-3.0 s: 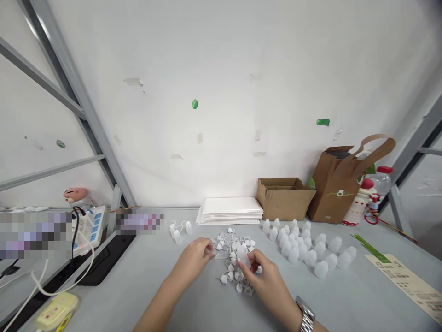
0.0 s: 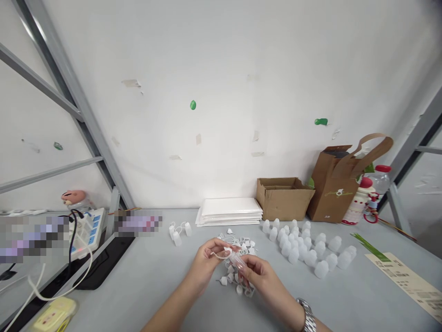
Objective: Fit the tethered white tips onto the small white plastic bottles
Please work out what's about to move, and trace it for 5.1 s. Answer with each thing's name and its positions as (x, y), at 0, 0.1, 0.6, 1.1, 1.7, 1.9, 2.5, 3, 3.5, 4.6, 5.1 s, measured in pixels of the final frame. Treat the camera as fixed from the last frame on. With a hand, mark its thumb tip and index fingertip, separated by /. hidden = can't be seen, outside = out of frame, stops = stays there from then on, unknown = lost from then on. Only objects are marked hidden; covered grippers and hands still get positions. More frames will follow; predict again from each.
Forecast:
left hand: (230, 251)/(229, 249) (230, 250)/(230, 248) (229, 264)/(238, 262) (226, 264)/(237, 259) (229, 255)/(233, 251) (231, 253)/(230, 249) (233, 255)/(232, 251) (231, 251)/(230, 248) (230, 251)/(230, 249) (229, 251)/(230, 250) (234, 256)/(234, 260)
right hand: (237, 262)/(236, 269) (238, 261)/(239, 268) (246, 252)/(241, 263) (247, 254)/(247, 251) (244, 256)/(244, 256) (243, 261)/(242, 256) (243, 250)/(241, 264) (243, 249)/(240, 266) (242, 255)/(238, 262) (242, 258)/(244, 277) (245, 261)/(243, 259)

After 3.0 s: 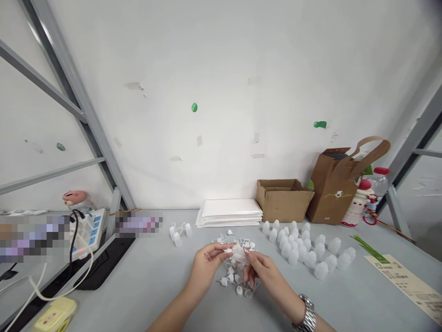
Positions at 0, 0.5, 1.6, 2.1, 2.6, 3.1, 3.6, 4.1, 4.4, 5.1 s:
white bottle tip: (229, 251) (229, 251) (228, 252) (230, 248) (230, 249) (230, 250) (235, 244) (230, 251) (229, 252) (230, 256)
left hand: (232, 252)/(231, 248) (231, 251)/(230, 250) (229, 252)/(230, 251) (235, 257)/(235, 260) (231, 250)/(230, 263) (226, 247)/(223, 259) (220, 241)/(219, 241) (221, 241)/(222, 240) (221, 243)/(224, 242) (224, 250)/(225, 247)
right hand: (244, 250)/(241, 266) (242, 255)/(238, 262) (242, 258)/(244, 277) (245, 262)/(243, 260) (244, 263)/(245, 266) (247, 266)/(243, 266) (251, 262)/(247, 261) (246, 269)/(243, 268) (246, 269)/(243, 269) (251, 267)/(244, 269)

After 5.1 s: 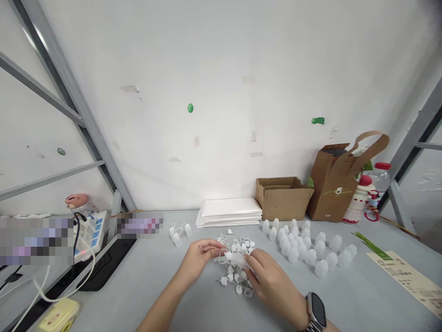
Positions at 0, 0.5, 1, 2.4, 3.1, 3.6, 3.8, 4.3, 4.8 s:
small white plastic bottle: (239, 260) (239, 263) (238, 261) (226, 253) (167, 244) stops
white bottle tip: (229, 255) (228, 256) (228, 254) (219, 247) (166, 239) stops
small white plastic bottle: (273, 234) (273, 234) (273, 234) (273, 234) (273, 234) (273, 235) (273, 235) (273, 235) (263, 242)
left hand: (223, 250)/(224, 247) (221, 243)/(222, 243) (221, 242)/(222, 241) (229, 256)/(230, 250) (170, 245)/(169, 242) (170, 249)/(157, 239) (194, 247)/(194, 244) (215, 237)/(215, 234) (212, 244)/(216, 242)
right hand: (250, 266)/(243, 268) (247, 269)/(244, 271) (244, 268)/(244, 273) (237, 275)/(235, 260) (236, 275)/(235, 269) (257, 245)/(255, 240) (274, 231)/(272, 226) (275, 231)/(275, 233) (260, 239)/(261, 242)

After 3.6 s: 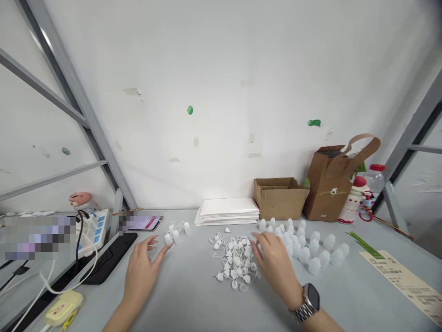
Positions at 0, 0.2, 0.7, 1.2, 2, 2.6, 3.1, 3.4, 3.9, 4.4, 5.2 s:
small white plastic bottle: (268, 233) (268, 233) (269, 233) (259, 240) (237, 249) (237, 254) (238, 249) (238, 249) (237, 253) (237, 255) (240, 256)
thin white plastic tether: hidden hidden hidden (212, 238) (220, 233) (228, 240) (229, 236) (229, 235) (229, 239) (229, 241) (231, 236)
left hand: (169, 245)/(157, 235) (193, 243)/(192, 241) (213, 235)/(213, 232) (210, 241)/(214, 240) (224, 235)/(229, 236) (232, 241)/(237, 241) (231, 242)/(239, 237) (233, 244)/(241, 238) (233, 247)/(242, 238) stops
right hand: (252, 242)/(251, 237) (270, 229)/(268, 225) (271, 229)/(271, 231) (256, 237)/(257, 240) (239, 253)/(236, 247) (235, 258)/(233, 250) (238, 255)/(237, 248) (240, 256)/(236, 250) (239, 257)/(236, 255) (240, 259)/(237, 259) (237, 257)/(240, 264)

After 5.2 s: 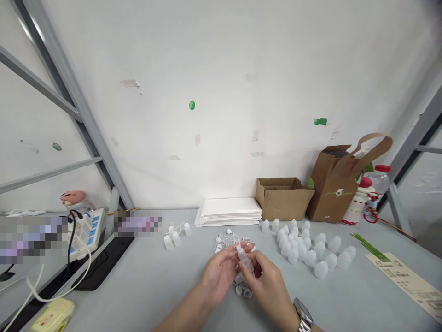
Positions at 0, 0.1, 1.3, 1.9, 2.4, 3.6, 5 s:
small white plastic bottle: (245, 260) (245, 259) (241, 256) (245, 247) (241, 254) (239, 253) (240, 258)
thin white plastic tether: (235, 239) (235, 238) (231, 240) (242, 230) (237, 233) (235, 231) hidden
left hand: (236, 251)/(247, 242) (235, 252)/(246, 242) (233, 251)/(242, 242) (221, 231)/(223, 228) (222, 237)/(224, 239) (225, 238)/(225, 237) (234, 244)/(232, 238)
right hand: (241, 262)/(245, 268) (240, 262)/(244, 269) (237, 259)/(241, 267) (244, 250)/(244, 261) (240, 255)/(241, 266) (236, 260)/(233, 258) (239, 254)/(237, 272)

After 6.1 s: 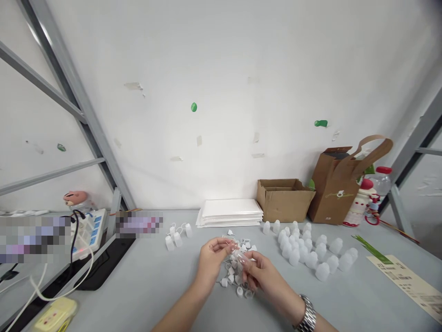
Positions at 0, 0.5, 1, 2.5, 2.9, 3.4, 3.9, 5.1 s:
white bottle tip: (233, 248) (233, 248) (233, 246) (236, 249) (234, 252) (229, 257) (230, 254) (231, 254)
left hand: (236, 245)/(232, 242) (236, 244)/(233, 240) (233, 242)/(231, 238) (236, 246)/(232, 239) (239, 250)/(240, 249) (235, 243)/(233, 249) (220, 229)/(224, 228) (225, 240)/(228, 236)
right hand: (241, 255)/(241, 265) (246, 249)/(238, 265) (244, 250)/(239, 265) (248, 251)/(242, 269) (242, 254)/(244, 268) (241, 265)/(239, 267) stops

